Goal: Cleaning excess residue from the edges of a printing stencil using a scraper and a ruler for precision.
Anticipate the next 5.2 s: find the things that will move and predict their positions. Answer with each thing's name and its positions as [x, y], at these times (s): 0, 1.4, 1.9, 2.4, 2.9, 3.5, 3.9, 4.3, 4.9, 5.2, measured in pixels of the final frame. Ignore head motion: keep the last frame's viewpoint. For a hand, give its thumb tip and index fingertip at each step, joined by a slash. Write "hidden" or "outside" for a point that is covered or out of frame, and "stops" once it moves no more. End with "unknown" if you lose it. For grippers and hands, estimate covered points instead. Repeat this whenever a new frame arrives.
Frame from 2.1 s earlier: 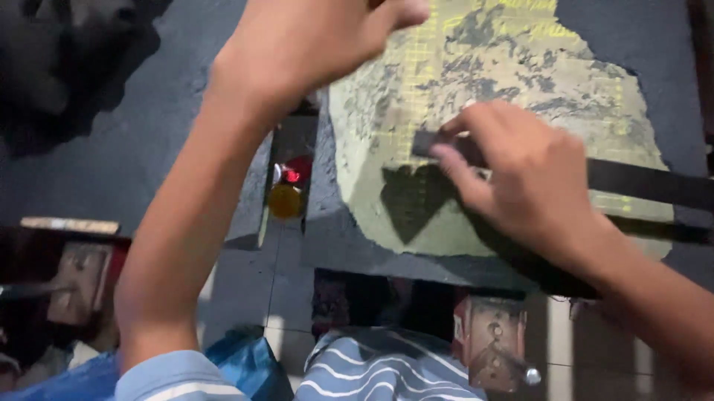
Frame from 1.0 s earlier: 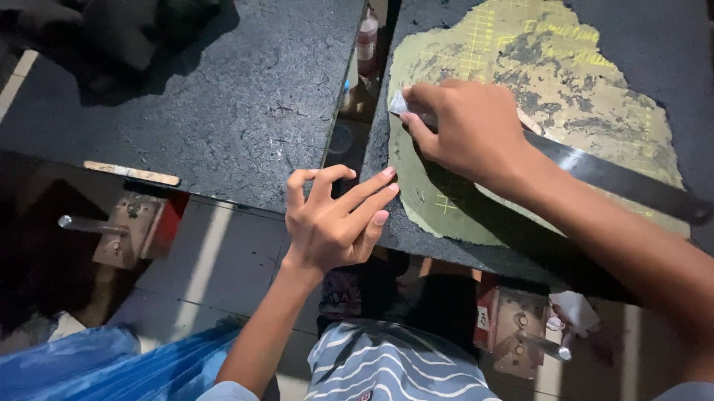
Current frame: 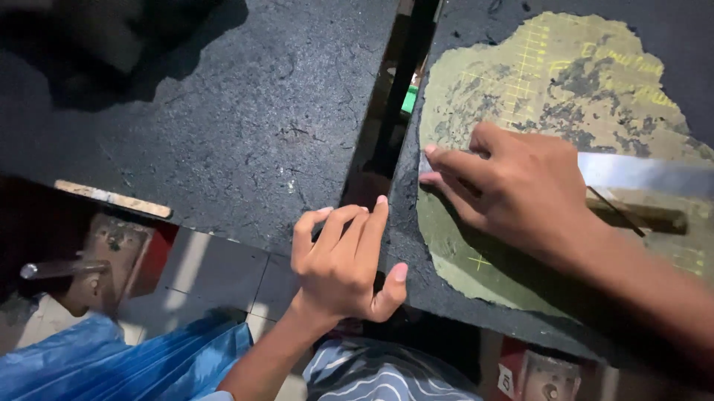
steel ruler: [591, 169] [596, 145] [621, 158] [658, 145] [638, 151] [630, 179] [633, 126] [643, 100] [639, 188] [599, 183]
left hand: [400, 267]/[384, 203] [411, 262]/[385, 202] [438, 251]/[380, 207] [432, 68]/[404, 96] [413, 131]/[387, 88] [417, 92]/[395, 100] [418, 101]/[384, 73] [418, 97]/[387, 79] [421, 101]/[389, 68] [420, 90]/[393, 90]
right hand: [425, 177]/[432, 156] [441, 113]/[462, 141] [428, 124]/[456, 126] [468, 177]/[442, 152] [466, 165]/[433, 142] [441, 160]/[427, 134] [442, 154]/[431, 136] [451, 136]/[435, 123] [435, 141]/[428, 121] [429, 142]/[425, 115]

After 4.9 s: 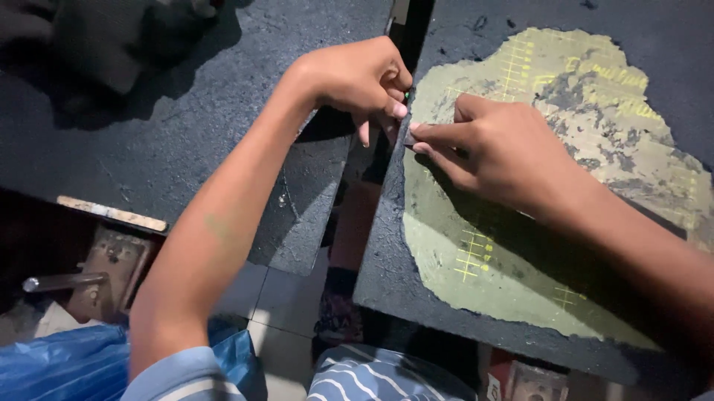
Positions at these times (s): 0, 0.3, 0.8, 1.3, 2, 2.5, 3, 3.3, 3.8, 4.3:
steel ruler: [616, 200] [578, 196] [625, 147] [610, 168] [663, 131] [623, 93] [593, 108] [476, 73] [586, 191] [566, 226]
left hand: [409, 116]/[376, 85] [408, 105]/[381, 106] [409, 108]/[379, 111] [395, 106]/[380, 106] [397, 106]/[400, 124] [420, 119]/[388, 109] [396, 112]/[400, 116] [420, 107]/[400, 121] [404, 140]/[381, 116] [415, 144]/[387, 122]
right hand: [422, 154]/[415, 135] [416, 156]/[412, 129] [436, 133]/[431, 114] [422, 140]/[419, 121] [451, 129]/[435, 99] [459, 116]/[426, 93] [435, 103]/[410, 74] [479, 74]/[484, 47] [426, 203]/[488, 234] [416, 229]/[463, 260]

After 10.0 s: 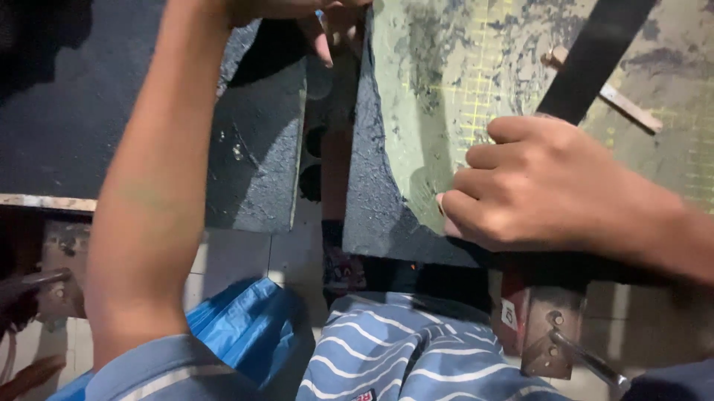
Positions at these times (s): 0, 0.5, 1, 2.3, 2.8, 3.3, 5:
steel ruler: [580, 84] hidden hidden outside outside outside outside

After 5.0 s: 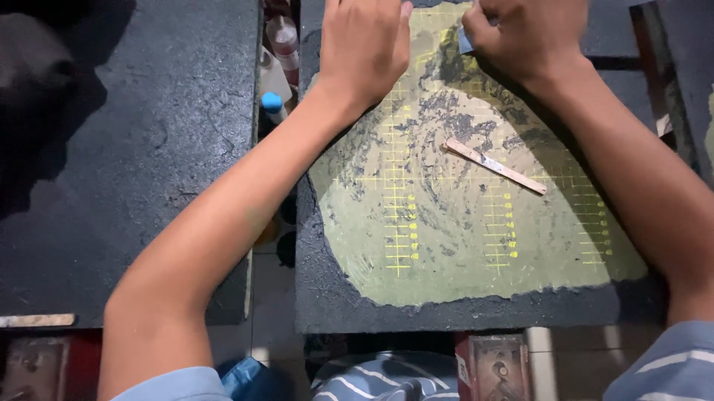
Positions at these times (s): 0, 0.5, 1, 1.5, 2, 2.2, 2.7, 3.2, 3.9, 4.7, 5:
steel ruler: [591, 39] [593, 27] [593, 24] [587, 25] [604, 53] [604, 48] [600, 48] [595, 47] stops
right hand: [473, 3]/[513, 33] [473, 8]/[507, 41] [473, 8]/[509, 47] [472, 8]/[509, 41] outside outside outside outside stops

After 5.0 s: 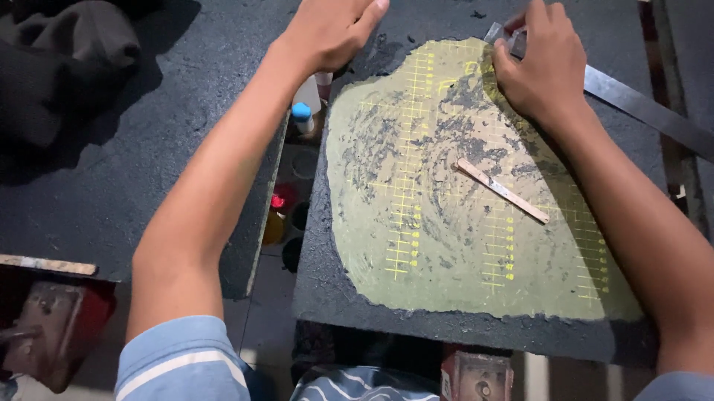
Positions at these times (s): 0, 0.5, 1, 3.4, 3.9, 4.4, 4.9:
steel ruler: [607, 89] [605, 90] [616, 100] [609, 95] [606, 89] [525, 60] [515, 179]
left hand: [380, 12]/outside [370, 5]/[364, 13] [371, 16]/[388, 15] outside [376, 85]/[372, 78] [354, 329]/[344, 278] [324, 347]/[340, 301]
right hand: [499, 42]/[511, 32] [498, 41]/[511, 33] [497, 41]/[512, 47] [497, 44]/[512, 39] [498, 36]/[515, 39] [497, 47]/[520, 73] [396, 233]/[391, 192]

